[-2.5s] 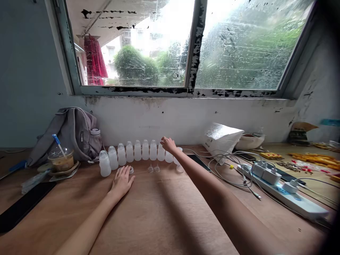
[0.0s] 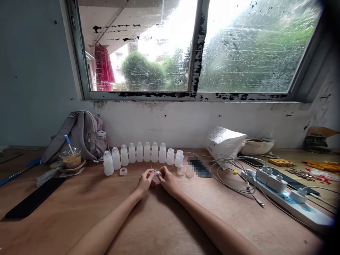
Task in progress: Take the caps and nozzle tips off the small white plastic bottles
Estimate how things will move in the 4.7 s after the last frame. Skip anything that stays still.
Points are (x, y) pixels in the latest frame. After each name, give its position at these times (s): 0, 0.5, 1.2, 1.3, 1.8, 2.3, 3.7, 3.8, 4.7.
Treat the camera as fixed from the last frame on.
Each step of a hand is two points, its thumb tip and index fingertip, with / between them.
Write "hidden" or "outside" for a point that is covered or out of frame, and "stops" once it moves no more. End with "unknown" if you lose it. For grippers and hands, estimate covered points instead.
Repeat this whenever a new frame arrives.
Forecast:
small white plastic bottle: (170, 157) (170, 157) (170, 157) (170, 157) (169, 157) (169, 170) (163, 179) stops
white screw collar ring: (156, 178) (157, 178) (155, 175) (153, 172) (151, 171) (151, 171) (154, 177) stops
clear nozzle tip: (157, 175) (157, 176) (155, 175) (152, 175) (149, 173) (149, 173) hidden hidden hidden
left hand: (154, 172)/(155, 172) (154, 181)/(157, 176) (154, 172)/(155, 173) (151, 169)/(152, 171) (148, 168)/(150, 170) (149, 168)/(151, 170) (151, 170)/(153, 180) stops
right hand: (160, 175)/(160, 174) (160, 177)/(160, 176) (157, 174)/(158, 174) (157, 174)/(157, 172) (170, 157)/(171, 150) (167, 162)/(168, 157) (168, 184)/(162, 172) (168, 184)/(162, 172) (163, 187)/(161, 173)

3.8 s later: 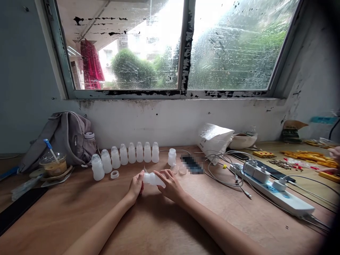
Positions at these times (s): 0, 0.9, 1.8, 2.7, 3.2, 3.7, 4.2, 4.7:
small white plastic bottle: (156, 180) (157, 182) (159, 183) (151, 192) (145, 178) (141, 179) (144, 181) (144, 182)
white screw collar ring: (147, 178) (147, 178) (149, 174) (140, 178) (148, 165) (151, 174) (155, 178) (155, 179)
clear nozzle tip: hidden hidden (144, 171) (136, 173) (149, 160) (155, 172) (159, 176) (160, 177)
clear plastic dome cap: (174, 169) (174, 169) (174, 169) (174, 169) (173, 170) (168, 168) (160, 176) (159, 177)
left hand: (143, 171)/(145, 182) (145, 172)/(146, 180) (147, 174)/(148, 169) (145, 173)/(150, 176) (149, 175)/(147, 169) (145, 178)/(145, 173) (147, 182)/(147, 175) (149, 184)/(148, 176)
right hand: (161, 184)/(154, 172) (157, 188)/(153, 173) (160, 174)/(156, 180) (151, 187)/(149, 189) (174, 167)/(171, 161) (172, 165)/(172, 164) (164, 172)/(163, 173) (164, 173)/(164, 176)

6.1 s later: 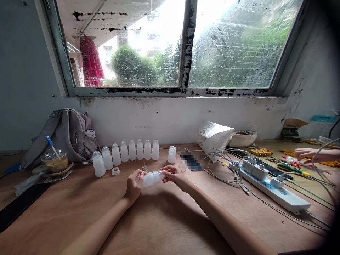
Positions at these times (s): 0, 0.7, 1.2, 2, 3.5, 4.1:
small white plastic bottle: (147, 181) (161, 152) stops
white screw collar ring: (157, 177) (163, 145) stops
white screw collar ring: (115, 171) hidden hidden (132, 174) (142, 179) (148, 177)
clear nozzle tip: (144, 167) (144, 167) (144, 167) (144, 167) (146, 175) (149, 175)
clear plastic dome cap: (160, 176) (163, 141) stops
left hand: (144, 173)/(147, 176) (128, 170)/(128, 164) (126, 171)/(125, 166) (136, 174)/(133, 170) (144, 178)/(144, 173) (146, 173)/(147, 171)
right hand: (164, 172)/(162, 171) (163, 144)/(161, 141) (167, 146)/(162, 141) (147, 165)/(147, 165) (153, 177)/(147, 174) (151, 174)/(151, 174)

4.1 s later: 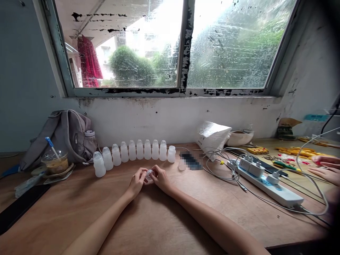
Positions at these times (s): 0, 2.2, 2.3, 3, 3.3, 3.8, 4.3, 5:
small white plastic bottle: (171, 154) (165, 157) (159, 165) (158, 176) (157, 175) (157, 177) (157, 177) (159, 176)
white screw collar ring: (149, 176) (144, 170) (144, 170) (146, 174) (146, 175) (144, 176) (144, 175) (147, 174)
clear nozzle tip: (150, 174) (142, 172) (142, 172) hidden hidden hidden hidden (143, 173)
left hand: (146, 172)/(148, 171) (141, 168)/(142, 171) (141, 167)/(142, 172) (143, 168)/(143, 177) (142, 168)/(142, 178) (141, 168)/(139, 179) (141, 168)/(140, 177) (144, 172)/(145, 171)
right hand: (152, 174)/(152, 174) (163, 164)/(164, 160) (160, 169)/(161, 163) (163, 179)/(157, 170) (164, 179)/(156, 170) (160, 183)/(156, 172) (158, 178)/(158, 175) (159, 178)/(159, 174)

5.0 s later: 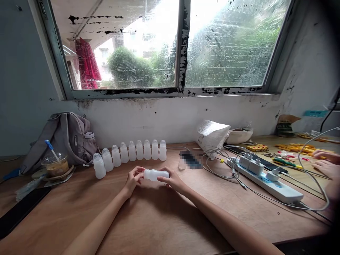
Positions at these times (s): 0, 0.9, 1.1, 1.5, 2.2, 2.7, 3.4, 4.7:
small white plastic bottle: (159, 176) (158, 176) (159, 175) (158, 176) (158, 177) (157, 174) (161, 177) (149, 178)
white screw collar ring: (147, 174) (147, 173) (148, 174) (147, 174) (148, 172) (147, 170) (149, 171) (157, 172)
clear nozzle tip: (143, 174) (142, 173) (143, 172) (143, 173) (143, 170) (142, 168) (145, 170) (160, 169)
clear plastic dome cap: (182, 164) (182, 164) (182, 164) (182, 164) (182, 164) (182, 164) (182, 164) (164, 164)
left hand: (144, 173)/(145, 172) (143, 169)/(142, 168) (144, 172)/(142, 167) (144, 168)/(147, 171) (147, 171)/(152, 171) (145, 169)/(150, 169) (151, 174)/(151, 169) (155, 183)/(152, 171)

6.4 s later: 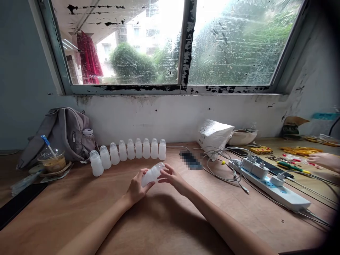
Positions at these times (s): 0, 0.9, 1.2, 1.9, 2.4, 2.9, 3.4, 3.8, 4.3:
small white plastic bottle: (150, 176) (173, 154) (171, 151) stops
small white plastic bottle with cap: (96, 164) (96, 164) (96, 164) (96, 164) (96, 164) (96, 164) (95, 161) (90, 162) (148, 178)
white screw collar ring: (157, 169) (174, 148) (172, 146) stops
clear plastic dome cap: (161, 166) (174, 145) (173, 143) stops
left hand: (153, 184)/(151, 172) (155, 190)/(151, 177) (155, 190)/(153, 179) (155, 190)/(153, 180) (155, 190)/(153, 180) (154, 190)/(154, 180) (106, 158)/(93, 155) (97, 159)/(87, 160) (146, 182)/(146, 171)
right hand: (160, 171)/(158, 168) (171, 160)/(173, 157) (170, 157)/(171, 155) (169, 161)/(171, 155) (173, 162)/(182, 157) (167, 163)/(166, 161) (160, 170)/(158, 170) (160, 169)/(158, 169) (157, 161)/(154, 165)

